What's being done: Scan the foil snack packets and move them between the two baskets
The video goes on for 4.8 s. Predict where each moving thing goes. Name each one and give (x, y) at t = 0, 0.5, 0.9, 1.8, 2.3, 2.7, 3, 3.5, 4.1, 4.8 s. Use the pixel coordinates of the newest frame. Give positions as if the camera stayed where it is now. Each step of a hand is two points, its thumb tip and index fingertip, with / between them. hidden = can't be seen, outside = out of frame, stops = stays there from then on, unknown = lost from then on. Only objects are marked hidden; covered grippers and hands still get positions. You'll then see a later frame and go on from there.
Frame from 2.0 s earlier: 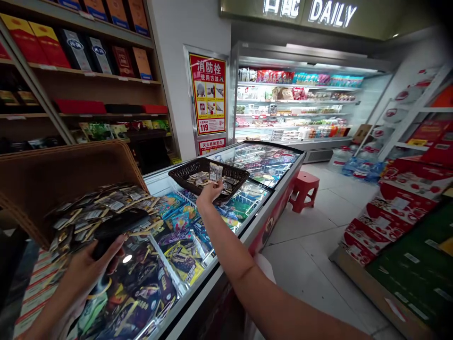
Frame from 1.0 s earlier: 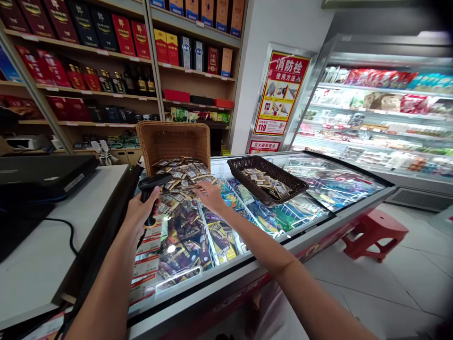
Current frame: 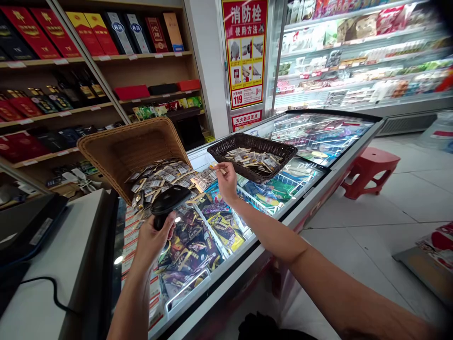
black handheld barcode scanner: (168, 201) (173, 203) (167, 202) (89, 220) (90, 226) (100, 221) (98, 221) (130, 208) (169, 206) (147, 209)
foil snack packet: hidden hidden hidden hidden hidden (158, 234) (155, 242) (188, 186) (206, 177) (247, 144)
left hand: (180, 213)/(171, 223) (182, 214)/(174, 227) (177, 215)/(169, 229) (102, 211)/(109, 226) (103, 218)/(110, 233) (110, 215)/(116, 231) (110, 217)/(115, 231) (144, 213)/(141, 224) (179, 221)/(169, 237) unknown
right hand: (217, 169)/(217, 168) (218, 169)/(218, 168) (219, 165)/(217, 163) (196, 192)/(191, 186) (154, 231)/(156, 223) (166, 233)/(155, 232) (150, 256)/(156, 239) (190, 174)/(196, 178) (212, 165)/(217, 170) (248, 149)/(248, 151)

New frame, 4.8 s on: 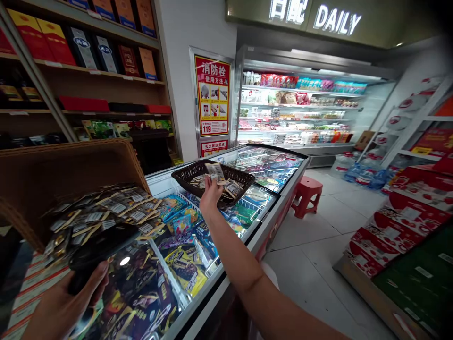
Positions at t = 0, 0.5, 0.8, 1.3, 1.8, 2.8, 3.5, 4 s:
black handheld barcode scanner: (75, 257) (39, 265) (46, 261) (73, 254) (125, 247) (110, 247) (36, 262) hidden
foil snack packet: hidden hidden (145, 217) (164, 215) (168, 212) (205, 181) hidden hidden
foil snack packet: hidden hidden hidden hidden hidden hidden (126, 279) (126, 248)
right hand: (215, 178)/(215, 180) (149, 217)/(158, 217) (138, 223)/(149, 215) (167, 201)/(173, 205) (174, 195)/(179, 200) (203, 180)/(206, 183) (111, 293)/(122, 257) (113, 263)/(128, 244)

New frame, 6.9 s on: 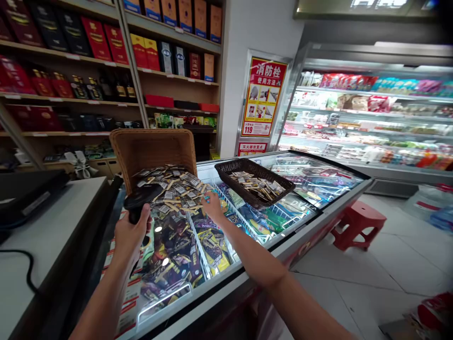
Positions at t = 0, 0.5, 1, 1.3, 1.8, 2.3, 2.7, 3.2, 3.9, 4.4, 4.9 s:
black handheld barcode scanner: (142, 197) (139, 199) (151, 201) (160, 201) (177, 207) (175, 204) (173, 204) (178, 208) (171, 205) (155, 204) (138, 203)
foil snack packet: hidden (196, 190) (199, 195) (204, 186) (207, 190) (209, 193) (204, 194) (206, 192) (235, 169) hidden hidden
left hand: (151, 204)/(148, 216) (150, 204)/(145, 216) (160, 207)/(155, 219) (166, 208)/(161, 221) (181, 219)/(170, 234) (178, 215)/(169, 230) (178, 215)/(168, 230) (183, 222)/(168, 233) (177, 220)/(164, 233) unknown
right hand: (201, 197)/(204, 195) (191, 196)/(198, 189) (206, 186)/(208, 191) (207, 190)/(211, 188) (214, 190)/(217, 192) (218, 191)/(222, 192) (207, 192)/(211, 194) (211, 183)/(215, 192) (241, 173)/(239, 178) (215, 183)/(216, 183) (177, 208)/(177, 198)

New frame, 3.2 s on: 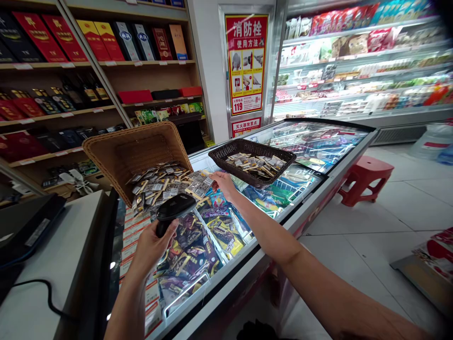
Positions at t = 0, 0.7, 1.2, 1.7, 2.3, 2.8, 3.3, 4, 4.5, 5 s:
black handheld barcode scanner: (174, 208) (167, 206) (149, 209) (130, 213) (143, 208) (173, 208) (177, 209) (179, 209) (171, 208) (165, 206)
foil snack packet: (202, 184) (227, 153) hidden hidden hidden hidden hidden hidden hidden hidden
foil snack packet: hidden hidden hidden (174, 197) (192, 186) (206, 191) (208, 186) (206, 185) (247, 152) (263, 161)
right hand: (205, 174)/(211, 182) (234, 156)/(233, 162) (210, 173)/(211, 172) (178, 205)/(175, 196) (188, 193)/(199, 182) (208, 176)/(209, 173) (215, 172)/(216, 169) (215, 173)/(216, 168) (253, 154)/(259, 144) (254, 171)/(251, 160)

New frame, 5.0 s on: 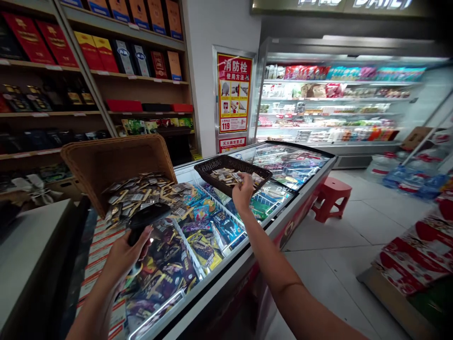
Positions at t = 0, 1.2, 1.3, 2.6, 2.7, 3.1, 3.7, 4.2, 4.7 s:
black handheld barcode scanner: (147, 217) (137, 218) (140, 218) (152, 220) (152, 220) (149, 216) (147, 217) (141, 217) (120, 218)
foil snack packet: hidden (180, 197) (180, 198) (181, 198) (181, 197) (188, 197) (246, 178) hidden hidden
left hand: (156, 226)/(147, 241) (148, 224)/(140, 238) (152, 226)/(143, 239) (161, 231)/(149, 246) (161, 231)/(149, 246) (158, 227)/(146, 242) (159, 228)/(147, 241) (152, 224)/(142, 239) (132, 221)/(127, 237)
right hand: (236, 186)/(234, 176) (184, 192)/(189, 188) (185, 191)/(189, 189) (189, 189)/(191, 189) (189, 189)/(191, 189) (191, 189)/(193, 190) (252, 174)/(249, 174) (202, 187)/(199, 185) (154, 225)/(159, 212)

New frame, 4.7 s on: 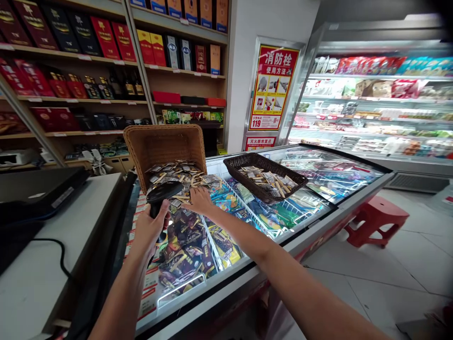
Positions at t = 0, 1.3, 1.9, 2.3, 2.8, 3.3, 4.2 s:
black handheld barcode scanner: (163, 194) (180, 198) (182, 197) (182, 197) (182, 197) (187, 199) (186, 200)
foil snack packet: (185, 199) (214, 186) (213, 188) (213, 188) (212, 189) (213, 189) (216, 187)
left hand: (173, 198)/(166, 211) (187, 206)/(178, 216) (188, 210)/(179, 218) (192, 209)/(179, 218) (190, 211)/(179, 218) (194, 210)/(182, 221) (195, 212)/(182, 224)
right hand: (183, 206)/(188, 196) (217, 183)/(223, 178) (218, 182)/(220, 181) (218, 182)/(219, 182) (216, 182)/(217, 184) (219, 180)/(219, 182) (223, 177)/(223, 181)

